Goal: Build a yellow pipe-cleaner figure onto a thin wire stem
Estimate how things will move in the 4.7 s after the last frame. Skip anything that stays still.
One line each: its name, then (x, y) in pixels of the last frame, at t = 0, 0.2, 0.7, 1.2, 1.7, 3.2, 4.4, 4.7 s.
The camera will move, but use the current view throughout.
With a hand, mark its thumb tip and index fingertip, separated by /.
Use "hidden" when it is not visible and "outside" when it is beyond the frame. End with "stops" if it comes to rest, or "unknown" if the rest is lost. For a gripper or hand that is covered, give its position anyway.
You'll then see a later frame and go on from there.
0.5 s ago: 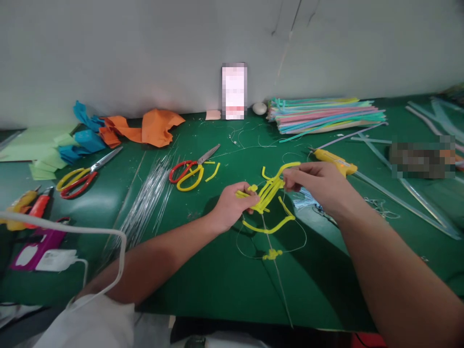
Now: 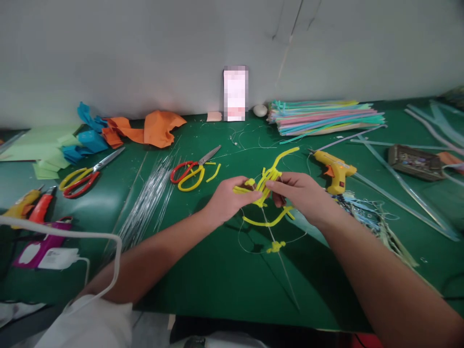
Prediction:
yellow pipe-cleaner figure on wire stem: (262, 200) (256, 204) (252, 211) (253, 216) (252, 221) (253, 219) (251, 202) (256, 189)
left hand: (261, 191)/(254, 191) (254, 178)/(253, 177) (256, 189)/(252, 188) (260, 194)/(257, 194) (261, 199)/(258, 199) (258, 192)/(257, 195) (250, 177)/(246, 175) (249, 181)/(251, 173)
right hand: (264, 183)/(273, 198) (258, 188)/(265, 202) (252, 197)/(257, 206) (265, 186)/(264, 191) (267, 190)/(263, 191) (263, 192)/(262, 192) (250, 206)/(253, 211) (255, 193)/(257, 199)

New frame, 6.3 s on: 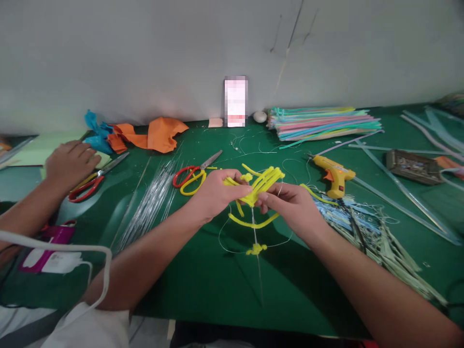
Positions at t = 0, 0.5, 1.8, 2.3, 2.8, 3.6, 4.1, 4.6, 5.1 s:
yellow pipe-cleaner figure on wire stem: (254, 198) (254, 207) (253, 211) (252, 207) (267, 196) (254, 214) (256, 216) (260, 218) (261, 217)
left hand: (254, 191)/(245, 191) (257, 196)/(247, 197) (259, 199)/(248, 199) (257, 195)/(247, 195) (250, 210)/(258, 206) (245, 222)/(262, 189) (249, 232)/(249, 225) (252, 235)/(248, 225) (251, 238)/(249, 227)
right hand: (257, 193)/(259, 201) (277, 181)/(277, 187) (268, 191)/(271, 200) (265, 189)/(261, 189) (315, 159)/(299, 156) (259, 222)/(265, 224) (257, 213)/(262, 216) (269, 220)/(268, 219) (271, 216)/(269, 217)

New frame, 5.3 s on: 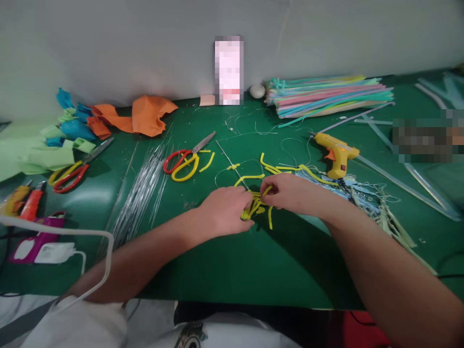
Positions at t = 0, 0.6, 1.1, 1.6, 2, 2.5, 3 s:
left hand: (250, 221)/(244, 211) (244, 214)/(248, 204) (250, 199)/(248, 194) (248, 199)/(249, 196) (252, 208)/(250, 197) (248, 214)/(248, 204) (242, 213)/(251, 201)
right hand: (267, 200)/(265, 201) (264, 199)/(262, 199) (267, 201)/(263, 202) (261, 196)/(257, 194) (259, 196)/(258, 193) (258, 195)/(257, 192) (254, 193)/(256, 190)

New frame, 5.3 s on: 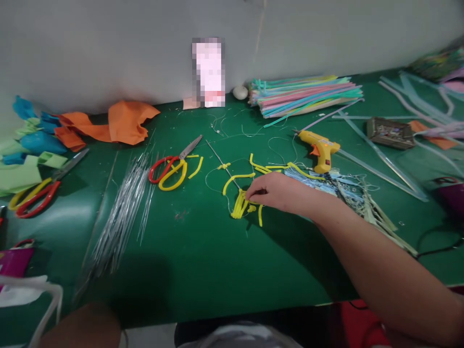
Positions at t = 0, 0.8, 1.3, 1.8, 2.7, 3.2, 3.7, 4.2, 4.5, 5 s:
yellow pipe-cleaner figure on wire stem: (241, 198) (239, 199) (244, 199) (250, 196) (250, 198) (252, 198) (252, 198) (253, 198) (250, 198) (253, 198)
right hand: (251, 197)/(245, 203) (252, 199)/(248, 200) (252, 198)/(248, 200) (251, 187)/(242, 180) (254, 191)/(250, 187) (254, 178)/(256, 182) (255, 176)/(257, 182) (253, 178)/(253, 182) (252, 184)/(260, 190) (252, 183)/(250, 182)

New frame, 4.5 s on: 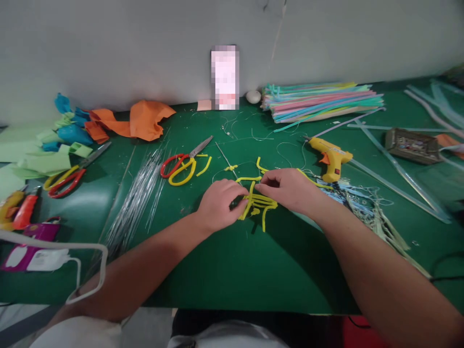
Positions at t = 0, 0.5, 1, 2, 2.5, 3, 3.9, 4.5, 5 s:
left hand: (248, 200)/(248, 198) (253, 211)/(251, 206) (250, 206)/(253, 208) (251, 207)/(251, 206) (252, 206)/(255, 207) (250, 205)/(251, 207) (249, 203)/(254, 198) stops
right hand: (257, 187)/(265, 193) (258, 186)/(256, 184) (263, 188)/(258, 185) (264, 191)/(265, 193) (278, 211)/(280, 215) (278, 205)/(282, 210) stops

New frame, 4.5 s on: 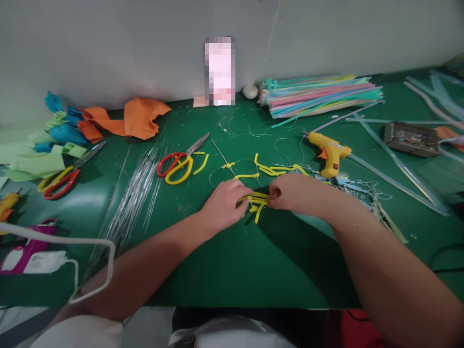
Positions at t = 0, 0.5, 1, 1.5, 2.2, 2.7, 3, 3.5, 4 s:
yellow pipe-cleaner figure on wire stem: (254, 197) (254, 198) (255, 197) (256, 198) (256, 198) (251, 198) (245, 200) (242, 198) (242, 196)
scissors with red and yellow handles: (185, 156) (185, 156) (185, 156) (185, 156) (185, 156) (185, 156) (185, 156) (185, 157) (183, 143)
left hand: (248, 199)/(253, 195) (247, 199)/(253, 195) (257, 214)/(255, 207) (250, 203)/(250, 205) (250, 213)/(250, 207) (247, 207)/(248, 204) (234, 190)/(244, 193) (187, 169)/(174, 166) (181, 160)/(175, 154)
right hand: (274, 203)/(277, 206) (273, 203)/(278, 206) (275, 203)/(278, 205) (274, 203)/(277, 206) (275, 203)/(278, 205) (256, 199)/(262, 198) (252, 202)/(250, 199) (249, 200)/(246, 199) (251, 198)/(249, 197)

